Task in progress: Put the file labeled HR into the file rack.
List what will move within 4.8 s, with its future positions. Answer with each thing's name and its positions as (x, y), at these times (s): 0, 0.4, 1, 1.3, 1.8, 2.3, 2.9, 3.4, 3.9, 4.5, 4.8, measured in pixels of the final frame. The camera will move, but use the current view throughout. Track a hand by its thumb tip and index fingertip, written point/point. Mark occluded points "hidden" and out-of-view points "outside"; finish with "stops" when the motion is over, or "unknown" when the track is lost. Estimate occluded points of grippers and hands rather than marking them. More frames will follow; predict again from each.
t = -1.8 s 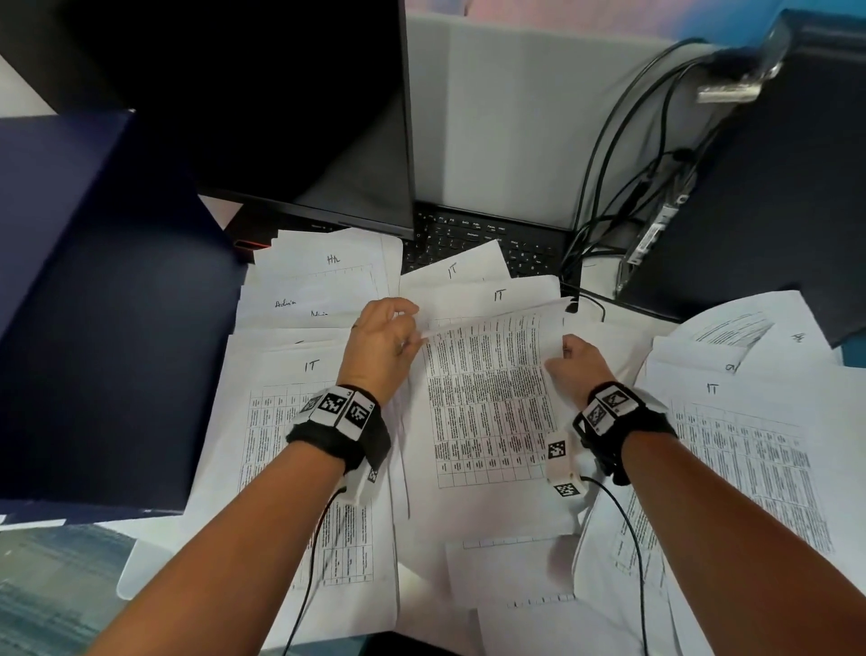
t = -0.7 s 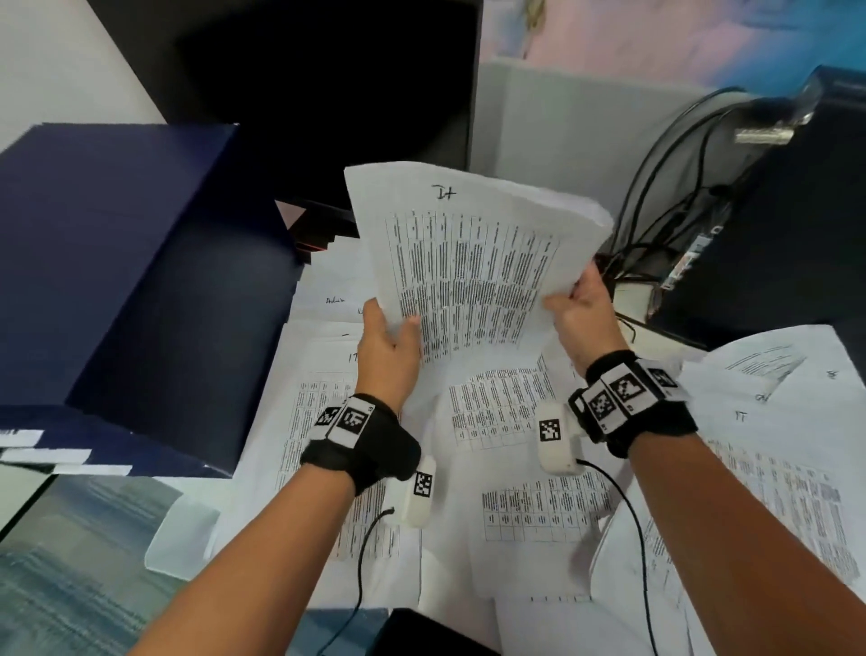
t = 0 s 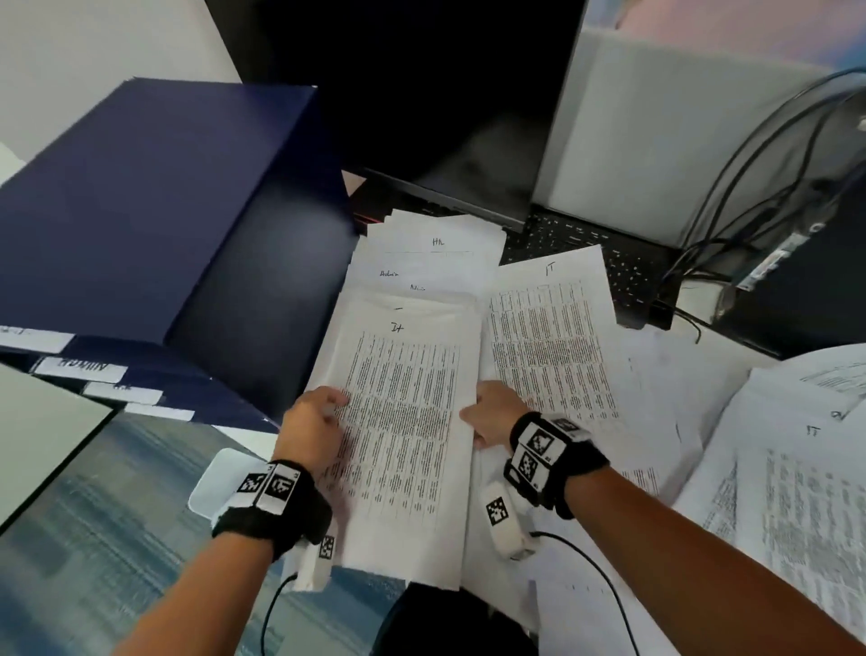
bunch of printed sheets marked It: (399, 426) (371, 436) (391, 394) (391, 394) (391, 394) hidden hidden hidden hidden hidden hidden
printed sheet marked IT: (555, 358) (555, 358) (548, 344) (633, 236) (479, 393) (395, 425) (388, 396) stops
bunch of printed sheets marked HR: (602, 483) (602, 483) (602, 483) (602, 483) (602, 483) (602, 483) (596, 452) (650, 452) (647, 460) (679, 422) (660, 434)
left hand: (323, 425)/(350, 403) (340, 419)/(343, 403) (471, 394)/(434, 359) (474, 371)/(433, 355) (420, 384)/(387, 318) (339, 425)/(341, 396) (512, 411)/(488, 386) (479, 402)/(516, 385) (546, 393)/(533, 360) (573, 390)/(567, 401) (540, 350)/(520, 323)
right hand: (469, 416)/(465, 411) (475, 385)/(493, 396) (608, 320)/(613, 322) (687, 259)/(702, 246) (534, 374)/(544, 365) (593, 389)/(623, 376) (642, 402)/(633, 405) (643, 404)/(665, 406) (677, 422)/(670, 408) (687, 401)/(693, 384) (689, 425)/(695, 399)

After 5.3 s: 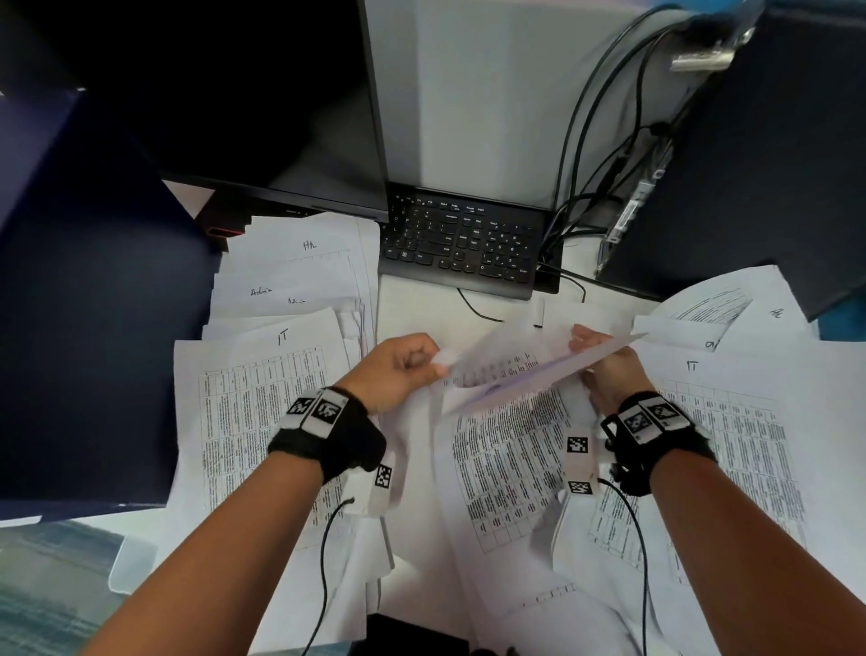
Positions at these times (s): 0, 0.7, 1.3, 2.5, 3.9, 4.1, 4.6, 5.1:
bunch of printed sheets marked HR: (511, 433) (479, 386) (424, 178) (454, 369) (468, 363) (457, 366) (356, 321) (315, 317)
stack of labeled papers: (298, 273) (298, 273) (298, 273) (298, 273) (289, 305) (260, 317) (196, 335) (228, 321)
left hand: (446, 369)/(432, 372) (406, 352)/(417, 367) (329, 243)/(313, 205) (382, 375)/(315, 353) (313, 354)/(314, 364) (280, 363)/(288, 374) (200, 361)/(200, 376) (248, 340)/(250, 357)
right hand: (570, 352)/(564, 336) (544, 308)/(536, 308) (527, 228)/(540, 186) (515, 359)/(515, 359) (526, 357)/(521, 355) (516, 351)/(510, 346) (424, 316)/(426, 317) (355, 315)/(354, 313)

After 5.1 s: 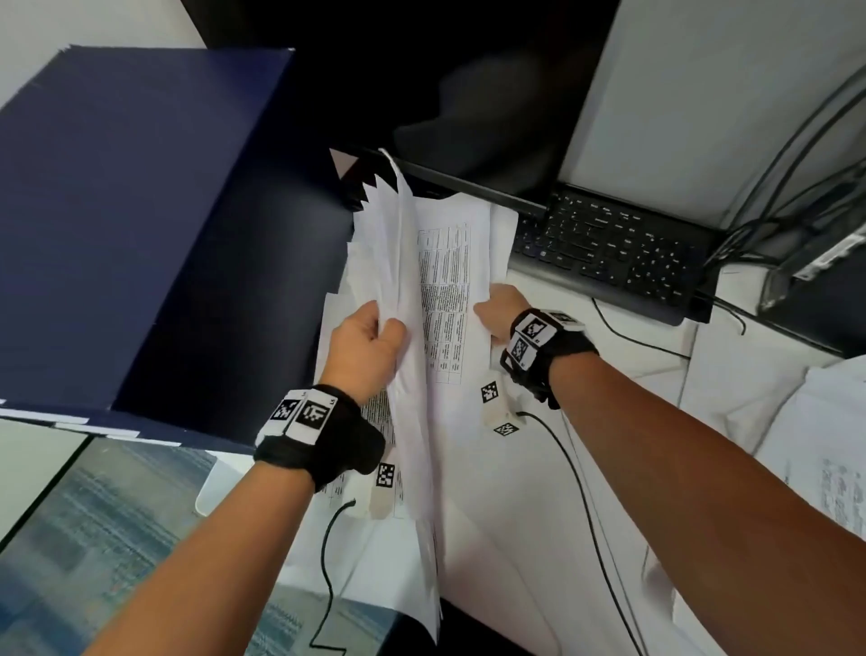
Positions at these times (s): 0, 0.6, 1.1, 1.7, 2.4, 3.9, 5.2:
stack of labeled papers: (390, 298) (452, 293) (445, 293) (444, 268) (444, 268) (373, 375) (494, 291)
blank white sheets: (528, 507) (528, 507) (614, 492) outside (643, 371) (508, 456) hidden
blank white sheet: hidden (696, 562) (696, 562) (696, 562) (696, 562) (696, 562) (666, 515)
left hand: (397, 319)/(395, 335) (478, 337)/(465, 339) (452, 349)/(453, 292) (523, 299)/(535, 276) (491, 398)/(450, 366) (346, 363)/(375, 333) (474, 406)/(467, 362)
right hand: (485, 309)/(479, 305) (550, 385)/(556, 353) (579, 383)/(579, 362) (788, 175)/(796, 147) (660, 343)/(652, 332) (555, 377)/(560, 386) (623, 402)/(601, 364)

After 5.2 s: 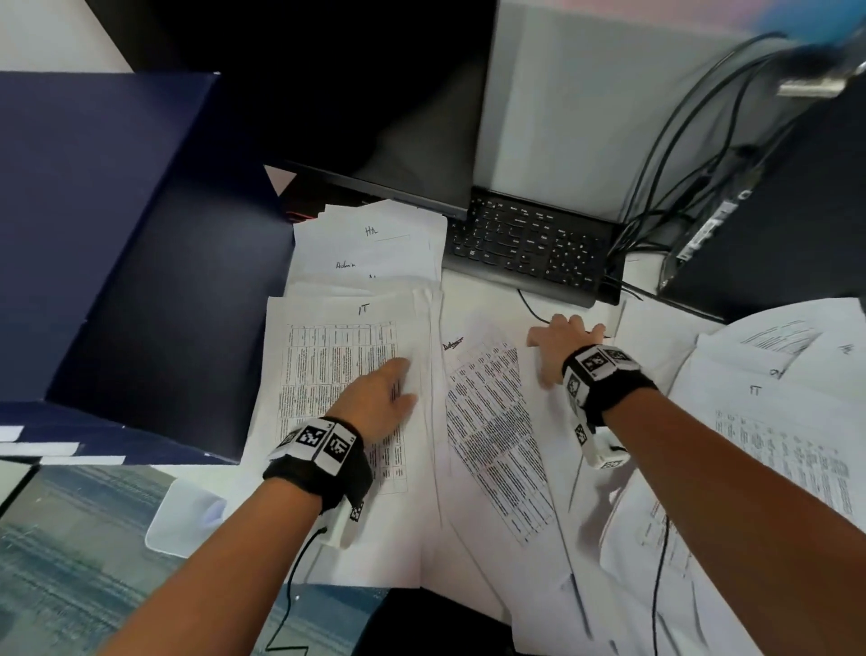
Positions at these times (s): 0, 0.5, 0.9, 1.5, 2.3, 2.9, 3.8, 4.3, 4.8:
stack of labeled papers: (368, 264) (368, 264) (368, 264) (368, 264) (381, 319) (304, 348) (359, 323) (371, 307) (371, 300)
blank white sheet: (575, 460) (590, 402) (511, 357) (529, 382) (538, 370) (421, 384) hidden hidden hidden
printed sheet with blue H.R. label: (498, 440) (498, 440) (498, 440) (498, 440) (498, 440) (498, 440) (503, 443) (522, 337) (542, 362)
left hand: (415, 392)/(407, 354) (478, 367)/(466, 359) (394, 353)/(408, 347) (441, 395)/(385, 359) (385, 383)/(383, 389) (322, 361)/(321, 379) (381, 377)/(377, 391) (388, 377)/(379, 394) (394, 382)/(398, 368)
right hand: (549, 378)/(530, 347) (483, 279)/(483, 283) (519, 314)/(550, 291) (594, 361)/(595, 359) (583, 351)/(584, 351) (498, 352)/(493, 344) (483, 365)/(520, 332) (573, 238)/(572, 244) (593, 259)/(587, 262)

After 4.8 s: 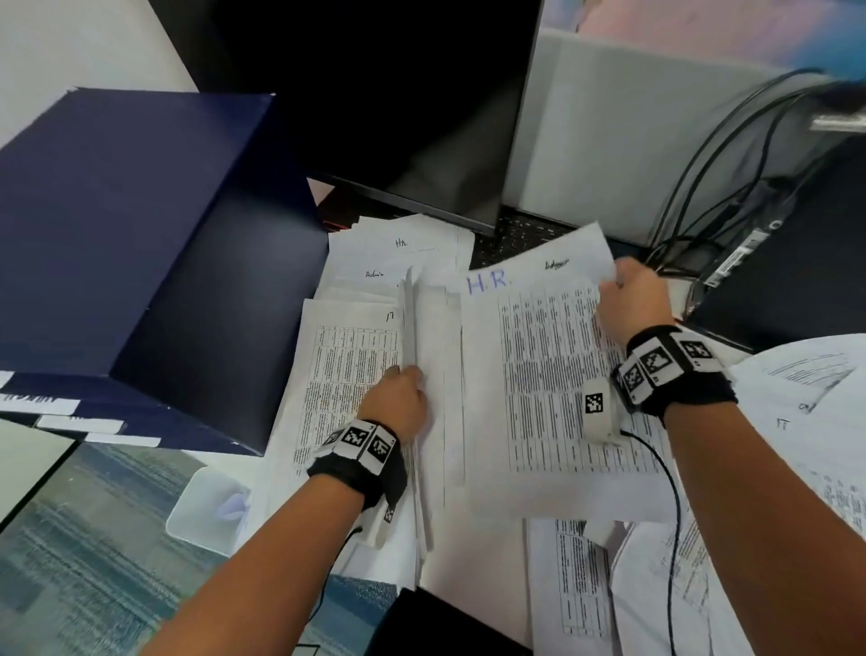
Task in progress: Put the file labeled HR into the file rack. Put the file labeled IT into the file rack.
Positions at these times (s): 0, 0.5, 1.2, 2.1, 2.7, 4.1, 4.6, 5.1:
stack of labeled papers: (403, 304) (410, 293) (416, 287) (407, 286) (337, 297) (399, 266) stops
printed sheet with blue H.R. label: (562, 379) (548, 409) (547, 412) (564, 410) (468, 341) hidden hidden hidden
printed table sheet marked IT: (819, 494) (819, 494) (819, 494) (819, 494) (819, 494) (819, 494) outside (862, 558)
printed sheet marked Admin: (571, 575) (571, 575) (571, 575) (571, 575) (571, 575) (571, 575) (612, 533) (548, 505)
loose pile of papers: (815, 372) (815, 372) (815, 372) (815, 372) (815, 372) (815, 372) outside (810, 365)
left hand: (415, 388)/(420, 375) (479, 375)/(424, 347) (439, 351)/(428, 347) (416, 336)/(413, 342) (336, 331)/(332, 326) (462, 373)/(445, 330) (565, 431)/(531, 414) (492, 407)/(480, 395)
right hand: (618, 280)/(612, 282) (598, 381)/(598, 376) (588, 387)/(595, 377) (600, 384)/(606, 375) (524, 317)/(522, 313) (590, 359)/(583, 364) (706, 453)/(753, 441) (636, 434)/(660, 418)

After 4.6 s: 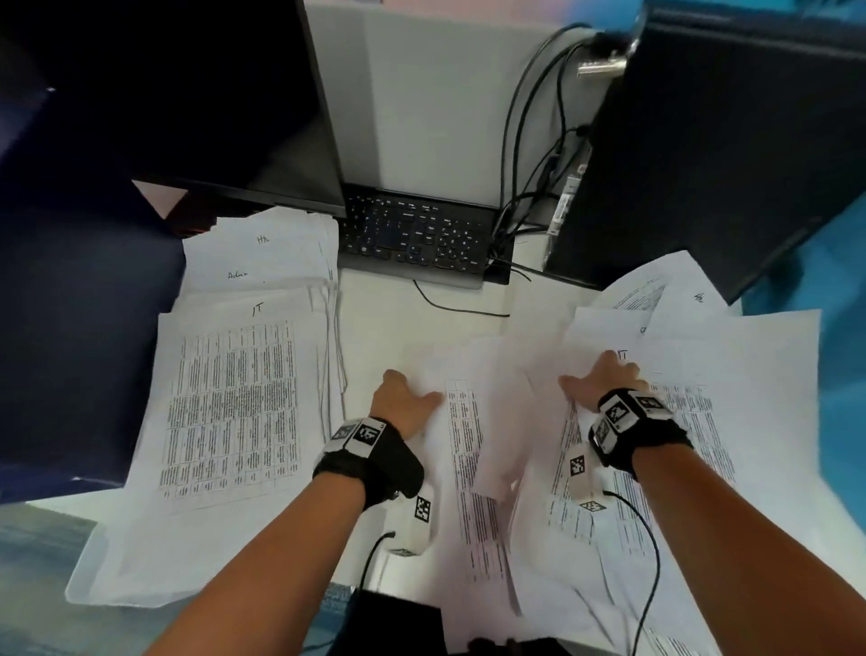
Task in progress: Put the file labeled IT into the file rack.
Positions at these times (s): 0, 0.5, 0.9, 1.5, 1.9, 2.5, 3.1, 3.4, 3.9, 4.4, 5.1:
printed table sheet marked IT: (677, 440) (629, 436) (606, 451) (576, 439) (465, 402) (415, 396) (428, 417) (427, 431) (401, 369) (265, 420) (249, 427)
printed sheet marked Admin: (467, 473) (415, 462) (415, 470) (394, 400) hidden hidden (325, 367) (319, 361) (374, 394) (427, 426) (427, 426)
loose pile of papers: (663, 298) (606, 285) (592, 283) (587, 315) stops
left hand: (438, 392)/(410, 384) (366, 384)/(355, 375) (416, 396)/(413, 368) (492, 392)/(477, 398) (392, 366)/(379, 378) (334, 368)/(338, 375) (284, 369)/(291, 368) (303, 381)/(306, 380) (315, 373)/(333, 386) (196, 421)/(173, 389) (236, 417)/(221, 388)
right hand: (567, 385)/(606, 367) (506, 381)/(529, 363) (577, 366)/(642, 362) (588, 361)/(613, 378) (501, 337)/(514, 336) (462, 339)/(479, 339) (488, 369)/(491, 368) (483, 373)/(490, 371) (465, 325)/(454, 317) (338, 361)/(339, 367) (389, 325)/(399, 309)

